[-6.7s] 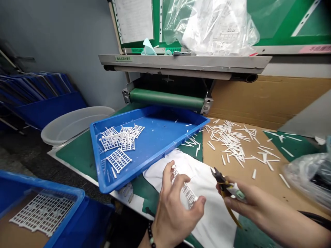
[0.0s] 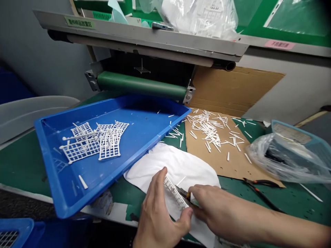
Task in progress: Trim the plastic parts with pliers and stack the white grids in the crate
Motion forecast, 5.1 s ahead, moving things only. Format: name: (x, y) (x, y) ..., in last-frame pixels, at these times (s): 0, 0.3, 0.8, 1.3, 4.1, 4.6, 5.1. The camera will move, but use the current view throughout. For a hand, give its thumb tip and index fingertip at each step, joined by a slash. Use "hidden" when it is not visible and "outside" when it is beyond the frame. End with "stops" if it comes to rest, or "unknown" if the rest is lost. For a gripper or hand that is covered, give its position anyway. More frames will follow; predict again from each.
yellow-handled cutting pliers: (190, 198) (188, 197) (188, 202) (183, 188) hidden hidden (220, 181)
white plastic grid: (176, 193) (176, 194) (171, 190) (166, 186) hidden hidden hidden
white plastic grid: hidden hidden hidden hidden (80, 149) (59, 143) (180, 190)
right hand: (197, 211)/(196, 211) (197, 213)/(190, 208) (193, 214)/(186, 208) (185, 199)/(187, 200) unknown

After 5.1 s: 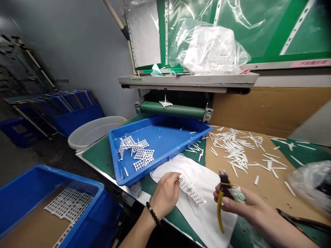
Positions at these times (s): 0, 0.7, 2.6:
yellow-handled cutting pliers: (224, 187) (204, 196) (195, 190)
white plastic grid: (191, 191) (186, 189) (181, 186)
left hand: (176, 182)/(183, 177) (197, 201)/(177, 169) (185, 198)/(173, 166)
right hand: (221, 194)/(217, 192) (210, 207)/(209, 207) (195, 193)/(196, 198)

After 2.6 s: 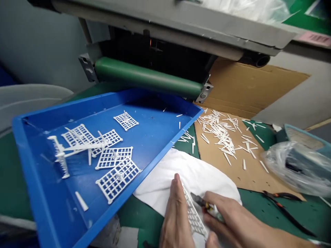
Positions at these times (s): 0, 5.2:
left hand: (196, 226)/(175, 183) (101, 205)/(102, 194)

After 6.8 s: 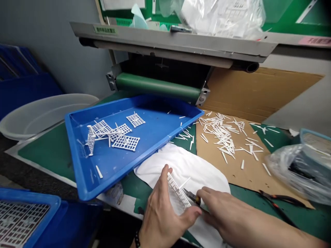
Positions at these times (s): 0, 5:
white plastic grid: (126, 143) (170, 195)
left hand: (197, 210)/(169, 167) (149, 181)/(162, 175)

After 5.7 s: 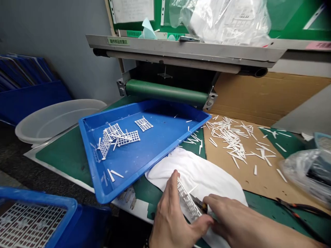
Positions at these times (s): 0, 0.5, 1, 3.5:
left hand: (207, 217)/(173, 171) (204, 216)/(174, 173) (205, 215)/(173, 170) outside
right hand: (212, 224)/(207, 219) (212, 222)/(201, 215) unknown

